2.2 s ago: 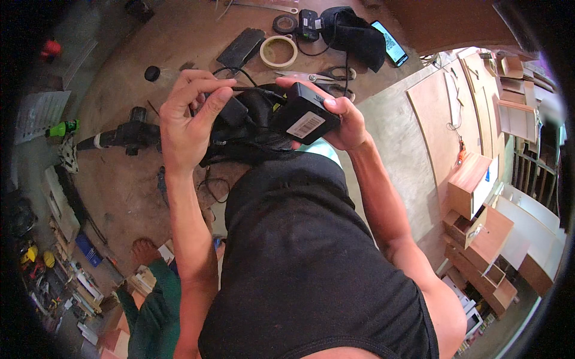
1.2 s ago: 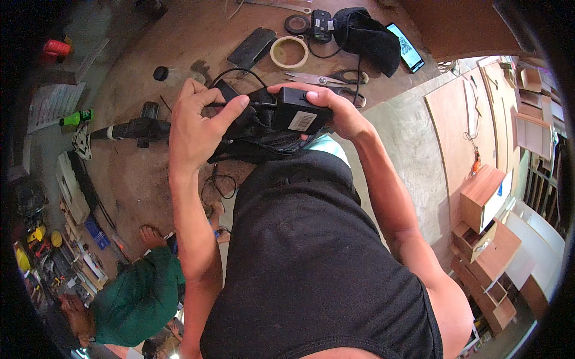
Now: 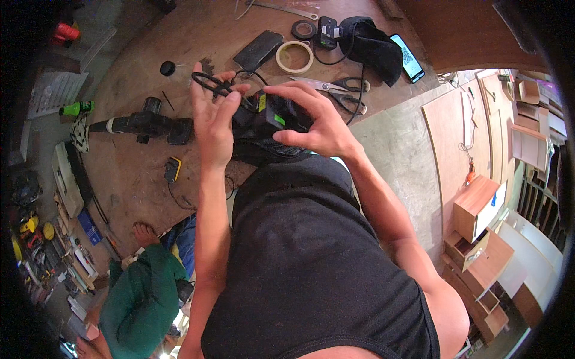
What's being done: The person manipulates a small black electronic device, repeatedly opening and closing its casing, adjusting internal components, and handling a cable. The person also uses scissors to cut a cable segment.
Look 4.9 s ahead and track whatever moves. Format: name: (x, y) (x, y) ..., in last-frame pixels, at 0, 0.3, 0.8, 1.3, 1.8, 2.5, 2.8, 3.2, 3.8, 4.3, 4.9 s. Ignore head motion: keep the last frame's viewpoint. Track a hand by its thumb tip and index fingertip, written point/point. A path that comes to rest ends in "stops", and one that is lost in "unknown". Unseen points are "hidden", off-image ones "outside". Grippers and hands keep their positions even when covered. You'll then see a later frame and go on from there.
small black vented electronic device: (282, 114) (261, 118) (251, 120) (256, 124) (251, 128) (248, 130) (248, 130) (253, 128) (255, 125) stops
black cable: (201, 78) (201, 67) (181, 77) (192, 76) (179, 86) (170, 98) (173, 97) (186, 83) (194, 82) (195, 79) (196, 85)
left hand: (231, 89)/(205, 66) (188, 92)/(193, 64) (158, 105)/(181, 73) (167, 98)/(194, 70) (162, 100)/(177, 79) (194, 89)/(178, 85) (194, 85)/(182, 82) (211, 117)/(214, 81) (223, 112)/(194, 74) (218, 109)/(212, 86) (216, 111)/(215, 103)
right hand: (279, 138)/(268, 89) (258, 144)/(259, 84) (248, 147)/(255, 91) (253, 154)/(251, 89) (248, 156)/(239, 85) (247, 157)/(231, 92) (246, 156)/(233, 92) (250, 153)/(241, 89) (253, 151)/(243, 95) (252, 151)/(243, 94) (253, 147)/(243, 90)

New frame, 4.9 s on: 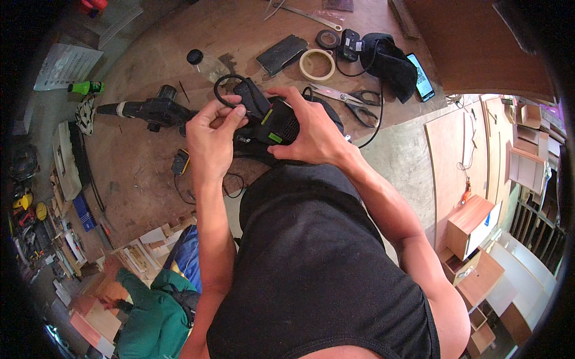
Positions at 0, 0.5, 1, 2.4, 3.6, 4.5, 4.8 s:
small black vented electronic device: (279, 124) (278, 117) (274, 117) (270, 117) (281, 124) (286, 130) (288, 134)
black cable: (223, 78) (234, 57) (233, 54) (232, 56) (265, 50) (285, 56) (289, 55)
left hand: (241, 108)/(239, 99) (246, 104)/(246, 90) (249, 109)/(262, 103) (246, 112)/(256, 97) (268, 118)/(274, 103) (270, 112)/(280, 99) (275, 113)/(284, 98)
right hand: (274, 148)/(271, 90) (271, 141)/(276, 86) (271, 135)/(275, 75) (286, 119)/(273, 87) (303, 60)/(286, 62) (300, 35)/(266, 58) (302, 37)/(273, 61)

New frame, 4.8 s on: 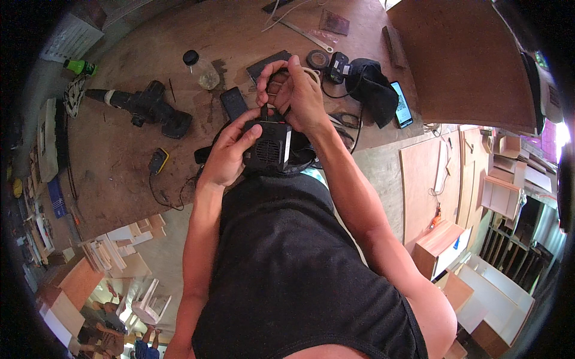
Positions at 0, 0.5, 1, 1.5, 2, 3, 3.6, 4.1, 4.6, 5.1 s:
small black vented electronic device: (268, 146) (259, 141) (236, 130) (240, 132) (246, 131) (257, 135) (265, 130) (266, 129) (264, 129) (269, 129)
black cable: (280, 71) (264, 68) (224, 64) (229, 64) (266, 66) (254, 63) (269, 56) (271, 57) (269, 57) (287, 60)
left hand: (258, 125)/(268, 111) (243, 126)/(250, 111) (214, 120)/(222, 104) (222, 122)/(225, 103) (258, 129)/(250, 107) (245, 125)/(240, 106) (255, 131)/(256, 118) (255, 130)/(259, 120) (252, 129)/(256, 119) (259, 129)/(254, 112)
right hand: (296, 55)/(264, 74) (298, 59)/(256, 69) (293, 116)/(296, 115) (292, 116)/(294, 115) (247, 108)/(260, 107) (265, 118)/(263, 110) (270, 112)/(264, 117) (270, 114)/(265, 118) (280, 100)/(267, 102) (269, 88)/(275, 85)

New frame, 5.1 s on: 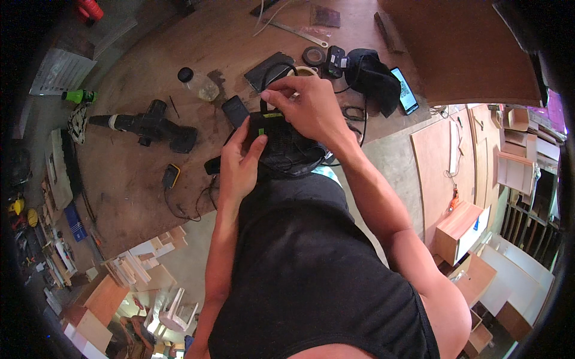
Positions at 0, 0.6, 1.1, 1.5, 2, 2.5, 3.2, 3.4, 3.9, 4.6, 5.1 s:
right hand: (266, 94)/(272, 90) (261, 99)/(270, 95) (259, 94)/(266, 91) stops

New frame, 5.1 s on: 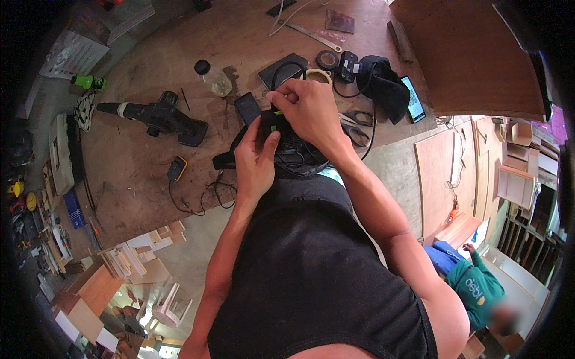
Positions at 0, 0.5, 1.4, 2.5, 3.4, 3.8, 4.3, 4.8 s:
black cable: (289, 62) (290, 63) (290, 61) (288, 63) (287, 66) (289, 68) (290, 76) (285, 65)
left hand: (276, 131)/(264, 115) (276, 131)/(264, 115) (276, 131)/(265, 115) (276, 131)/(263, 115) (273, 133)/(262, 117) (273, 135)/(263, 118) (275, 141)/(265, 124) (268, 139)/(266, 123)
right hand: (271, 94)/(280, 97) (272, 95)/(280, 94) (271, 95)/(280, 95) (269, 95)/(279, 98) (267, 98)/(277, 99) (269, 103)/(276, 101) (269, 109)/(277, 107) (310, 103)/(306, 101)

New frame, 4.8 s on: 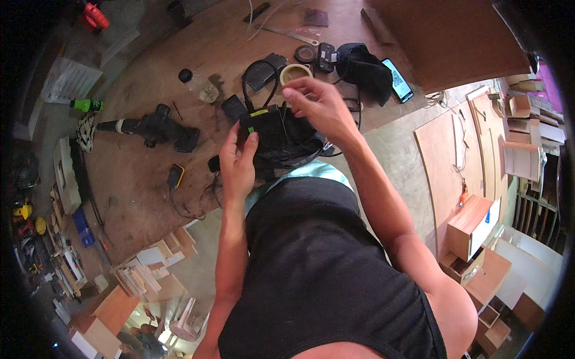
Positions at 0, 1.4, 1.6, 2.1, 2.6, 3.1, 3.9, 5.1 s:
small black vented electronic device: (265, 128) (260, 167) (262, 163) (258, 158) (257, 159) (255, 160) (253, 160) (256, 154)
black cable: (259, 62) (280, 122) (282, 121) (280, 120) (276, 121) (275, 124) (272, 124) (260, 129)
left hand: (253, 133)/(250, 119) (256, 148)/(260, 132) (262, 146)/(267, 131) (258, 140)/(264, 129) (257, 142)/(261, 130) (254, 144)/(256, 138) (253, 144)/(253, 138) (249, 135)/(250, 129)
right hand: (285, 91)/(283, 92) (279, 120)/(271, 117) (287, 120)/(279, 118) (284, 119)/(277, 116) (279, 120)/(274, 117) (279, 121)/(275, 119) (277, 122)/(271, 119) (267, 128)/(262, 123)

